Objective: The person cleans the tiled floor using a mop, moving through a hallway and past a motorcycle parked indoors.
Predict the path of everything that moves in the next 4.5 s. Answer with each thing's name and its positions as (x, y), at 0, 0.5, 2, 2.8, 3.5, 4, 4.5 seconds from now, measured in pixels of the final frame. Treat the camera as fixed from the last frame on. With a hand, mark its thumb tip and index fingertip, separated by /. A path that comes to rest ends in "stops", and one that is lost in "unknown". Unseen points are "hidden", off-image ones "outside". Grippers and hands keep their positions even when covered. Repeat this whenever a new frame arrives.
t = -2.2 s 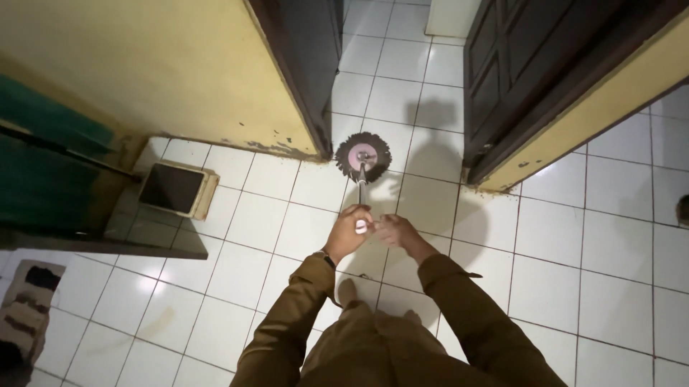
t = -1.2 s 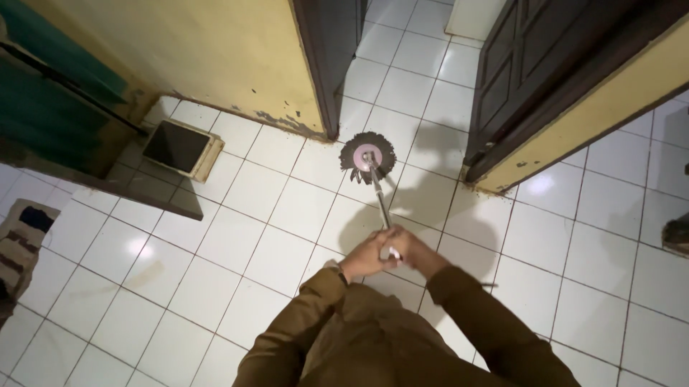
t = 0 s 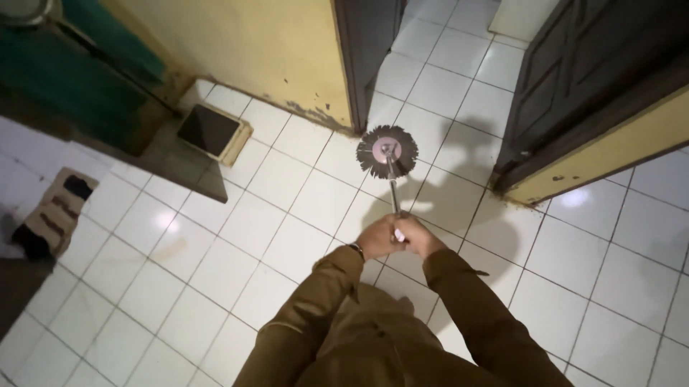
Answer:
spin mop with round pink head: (393, 186) (354, 225) (260, 157) (254, 172) (267, 230) (233, 249) (236, 258)
left hand: (406, 251)/(406, 219) (410, 302)/(399, 266) (291, 208)/(280, 189) (290, 223)/(279, 199) (339, 298)/(316, 247) (263, 318)/(255, 315) (229, 352)/(223, 338)
right hand: (393, 229)/(390, 220) (398, 279)/(385, 269) (299, 202)/(300, 189) (292, 206)/(293, 197) (322, 277)/(319, 269) (267, 272)/(258, 257) (237, 286)/(247, 280)

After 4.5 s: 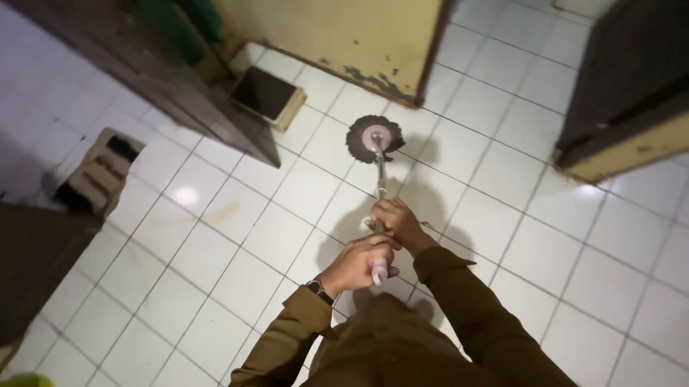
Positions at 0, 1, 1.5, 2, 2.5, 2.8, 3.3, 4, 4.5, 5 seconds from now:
spin mop with round pink head: (381, 190) (513, 242) (452, 199) (556, 254) (614, 350) (608, 285) (627, 293) outside (562, 304) (530, 271)
left hand: (397, 275)/(388, 262) (491, 317)/(485, 308) (426, 290)/(421, 273) (501, 319)/(502, 307) (547, 358)/(548, 347) (570, 322)/(568, 304) (583, 343)/(573, 328) outside (510, 301)/(507, 287) (453, 294)/(451, 281)
right hand: (368, 223)/(375, 218) (473, 255)/(484, 247) (420, 225)/(426, 227) (504, 266)/(507, 264) (542, 329)/(545, 329) (542, 270)/(548, 272) (554, 291)/(555, 287) outside (505, 287)/(502, 281) (478, 256)/(484, 262)

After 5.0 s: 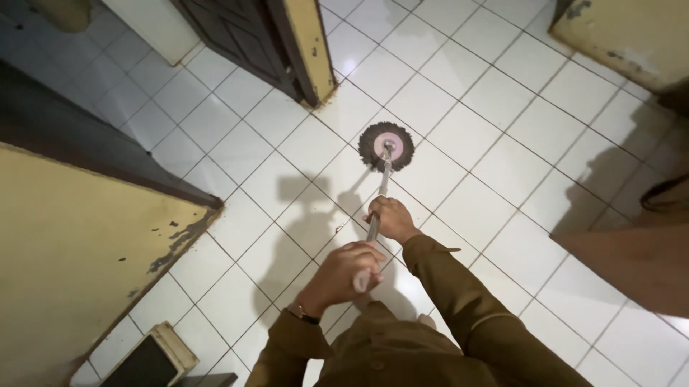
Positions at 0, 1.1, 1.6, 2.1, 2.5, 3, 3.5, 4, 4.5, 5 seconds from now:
spin mop with round pink head: (382, 190) (446, 267) (311, 278) (334, 280) (333, 330) outside outside outside outside outside
left hand: (385, 279)/(373, 276) (428, 373)/(414, 366) outside outside/(368, 385) outside outside outside outside outside outside
right hand: (366, 218)/(372, 214) (428, 279)/(423, 279) (316, 298)/(312, 290) (344, 293)/(346, 289) (348, 335)/(353, 329) outside outside outside outside (363, 381)/(360, 374)

